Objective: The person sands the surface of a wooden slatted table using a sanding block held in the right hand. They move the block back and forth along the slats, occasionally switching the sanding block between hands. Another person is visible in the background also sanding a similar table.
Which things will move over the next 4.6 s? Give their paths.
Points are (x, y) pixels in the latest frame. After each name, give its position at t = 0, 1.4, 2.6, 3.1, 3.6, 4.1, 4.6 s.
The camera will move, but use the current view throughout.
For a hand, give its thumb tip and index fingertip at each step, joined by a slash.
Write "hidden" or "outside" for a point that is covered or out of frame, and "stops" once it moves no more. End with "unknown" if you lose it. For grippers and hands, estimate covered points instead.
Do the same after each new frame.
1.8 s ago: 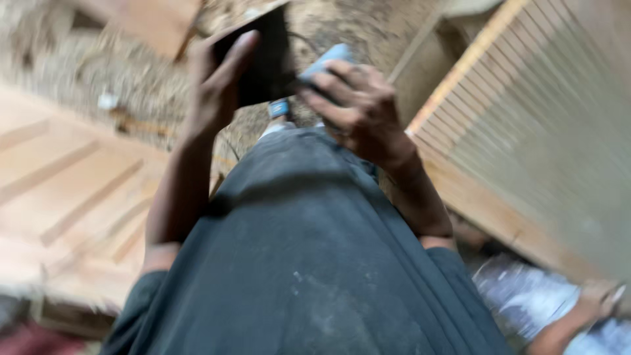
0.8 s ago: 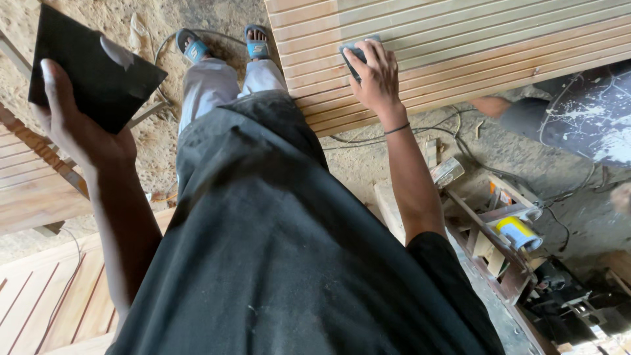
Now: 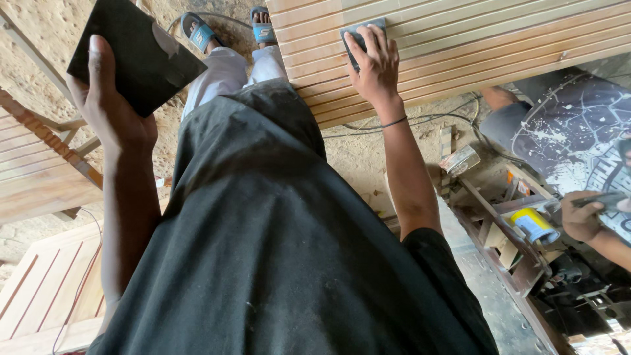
large black square plate with putty: (136, 55) (137, 45) (166, 24) (182, 39) (169, 44) (166, 40) (178, 35)
left hand: (93, 46)/(90, 32) (95, 35)/(97, 28) (127, 0)/outside (146, 15)/(146, 4) (134, 22)/(136, 10) (127, 23)/(130, 11) (139, 18)/(142, 11)
right hand: (348, 56)/(348, 34) (360, 40)/(361, 26) (354, 72)/(348, 46) (353, 70)/(347, 45) (359, 71)/(349, 51) (364, 56)/(362, 40) (355, 60)/(347, 38)

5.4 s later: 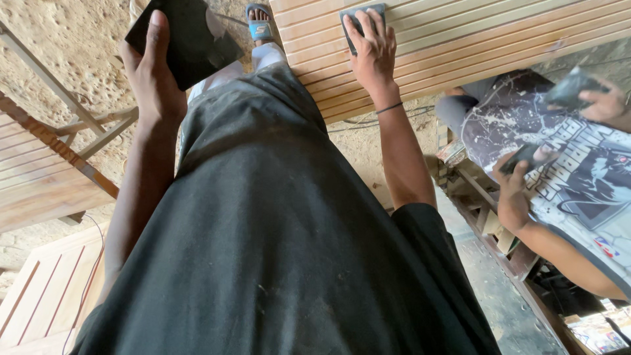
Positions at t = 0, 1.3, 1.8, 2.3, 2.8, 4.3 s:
large black square plate with putty: (185, 37) (178, 38) (256, 7) outside outside (173, 40)
small dark grey sanding block (scraper): (362, 27) (347, 23) (346, 35) (325, 49) (309, 42) (362, 7)
left hand: (151, 22)/(151, 17) (145, 29)/(144, 21) outside outside outside (139, 24)/(142, 14)
right hand: (352, 46)/(347, 16) (347, 36)/(348, 11) (352, 53)/(342, 15) (328, 62)/(302, 23) (304, 63)/(272, 37) (351, 24)/outside

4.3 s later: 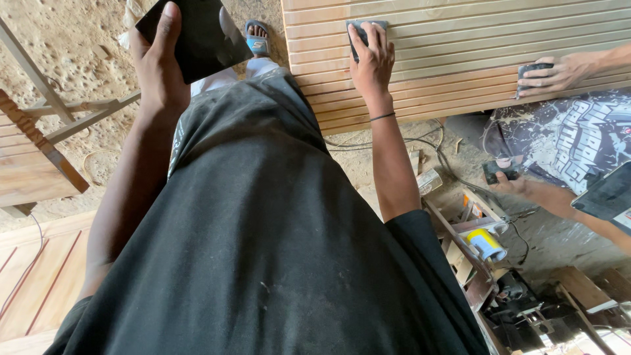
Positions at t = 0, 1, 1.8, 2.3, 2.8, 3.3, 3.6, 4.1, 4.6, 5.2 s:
small dark grey sanding block (scraper): (365, 38) (367, 40) (358, 34) (363, 24) (363, 32) (369, 28) (354, 28) (361, 33) (362, 15) (362, 16)
left hand: (166, 13)/(167, 5) (170, 12)/(168, 5) (162, 7)/(162, 4) (164, 14)/(165, 14) (173, 18)/(176, 9) (175, 23)/(178, 20) (168, 30)/(173, 24) (168, 24)/(166, 26) (171, 27)/(173, 22) (181, 24)/(181, 25)
right hand: (353, 52)/(350, 27) (362, 55)/(352, 37) (353, 42)/(346, 23) (355, 34)/(350, 13) (359, 44)/(348, 25) (367, 38)/(356, 22) (353, 36)/(350, 14) (356, 46)/(351, 23) (358, 30)/(352, 1) (356, 28)/outside

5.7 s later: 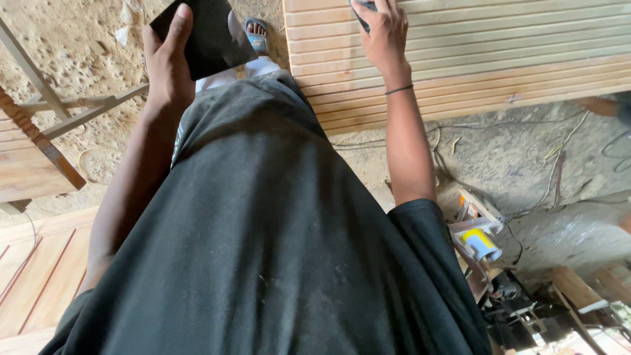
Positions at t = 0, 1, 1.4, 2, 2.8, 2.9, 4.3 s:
large black square plate with putty: (203, 34) (205, 38) (200, 35) (211, 28) (187, 41) (183, 47) (203, 23)
small dark grey sanding block (scraper): (366, 13) (343, 16) (360, 8) (362, 11) outside outside outside
left hand: (182, 19)/(186, 15) (183, 18)/(182, 14) (176, 15)/(180, 10) (186, 12)/outside (157, 25)/(158, 20) (156, 33)/(161, 28) (175, 6)/(181, 5)
right hand: (364, 25)/(353, 6) (344, 25)/(339, 3) (360, 21)/outside (365, 14)/outside (381, 8)/outside (378, 6)/outside outside

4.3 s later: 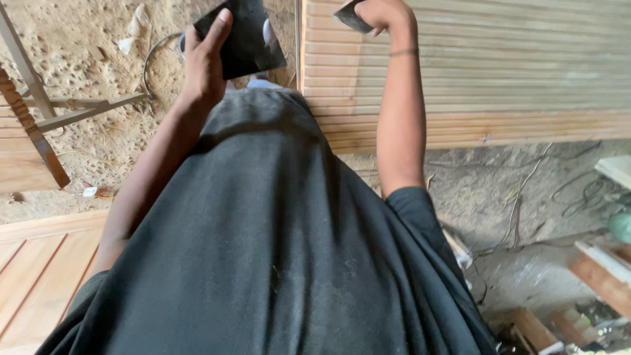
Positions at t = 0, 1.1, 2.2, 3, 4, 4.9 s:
large black square plate with putty: (240, 35) outside outside outside outside outside
small dark grey sanding block (scraper): (354, 16) (227, 28) (81, 2) (65, 13) (353, 45) (374, 35)
left hand: (221, 17)/(222, 18) outside outside outside outside outside
right hand: outside (234, 50)/(193, 10) (92, 31)/outside (86, 44)/outside (358, 49)/(360, 20) (362, 45)/(363, 21)

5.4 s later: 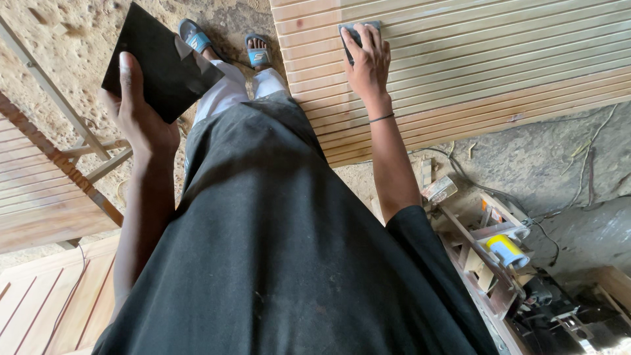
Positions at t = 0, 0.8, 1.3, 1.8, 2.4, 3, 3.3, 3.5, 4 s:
small dark grey sanding block (scraper): (358, 40) (360, 41) (360, 39) (364, 32) (358, 25) (358, 28) (365, 28) (365, 24) (347, 21)
left hand: (123, 62)/(123, 55) (131, 58)/(131, 49) (121, 62)/(122, 54) (120, 59)/(121, 51) (125, 62)/(127, 55) (129, 53)/(131, 46) (127, 57)/(129, 48) (125, 61)/(127, 53) (128, 59)/(130, 56)
right hand: (348, 54)/(344, 29) (351, 59)/(344, 35) (355, 45)/(353, 25) (360, 39)/(354, 19) (349, 41)/(343, 14) (348, 45)/(342, 20) (362, 43)/(349, 24) (360, 33)/(358, 10) (343, 36)/(337, 8)

